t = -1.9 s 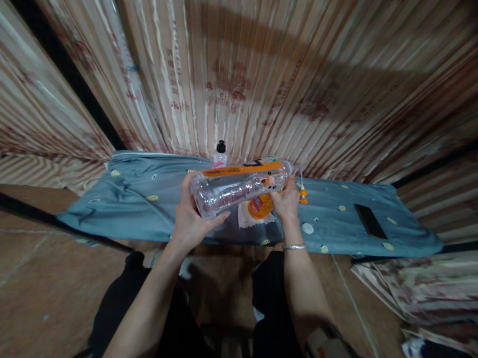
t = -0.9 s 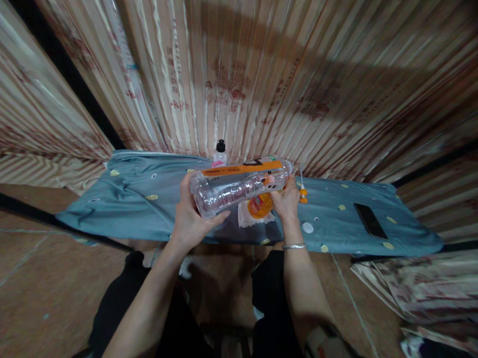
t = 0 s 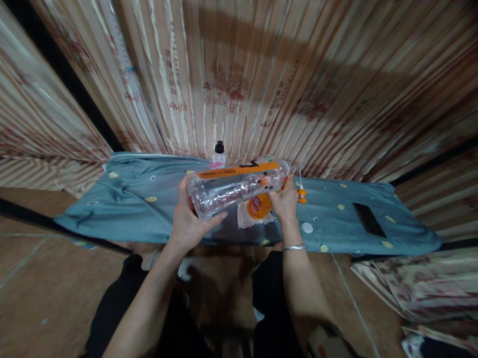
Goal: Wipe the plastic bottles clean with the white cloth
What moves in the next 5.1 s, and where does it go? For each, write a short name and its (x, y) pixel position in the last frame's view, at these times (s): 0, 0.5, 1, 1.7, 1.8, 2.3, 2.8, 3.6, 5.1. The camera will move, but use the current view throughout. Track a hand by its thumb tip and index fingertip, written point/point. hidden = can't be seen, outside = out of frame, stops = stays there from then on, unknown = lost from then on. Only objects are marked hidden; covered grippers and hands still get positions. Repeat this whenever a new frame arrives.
left hand: (229, 214)/(196, 175) (229, 213)/(195, 175) (228, 213)/(195, 175) (228, 213)/(195, 176) (228, 213)/(196, 176) (226, 213)/(194, 175) (223, 210)/(193, 175) (223, 207)/(192, 169) (222, 204)/(193, 170)
right hand: (266, 184)/(275, 178) (264, 183)/(286, 167) (264, 183)/(289, 167) (267, 185)/(289, 168) (268, 185)/(289, 168) (270, 183)/(279, 171) (270, 180)/(274, 173) stops

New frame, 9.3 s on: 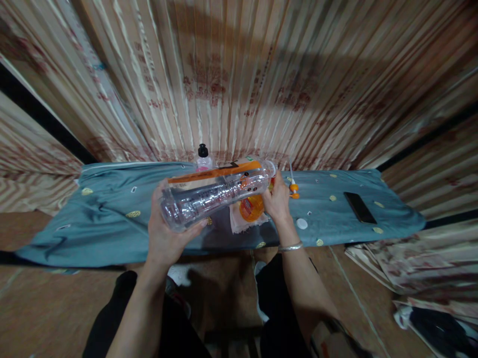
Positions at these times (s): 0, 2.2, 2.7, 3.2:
right hand: (261, 179)/(263, 177) (258, 185)/(266, 169) (256, 192)/(271, 173) (259, 194)/(273, 175)

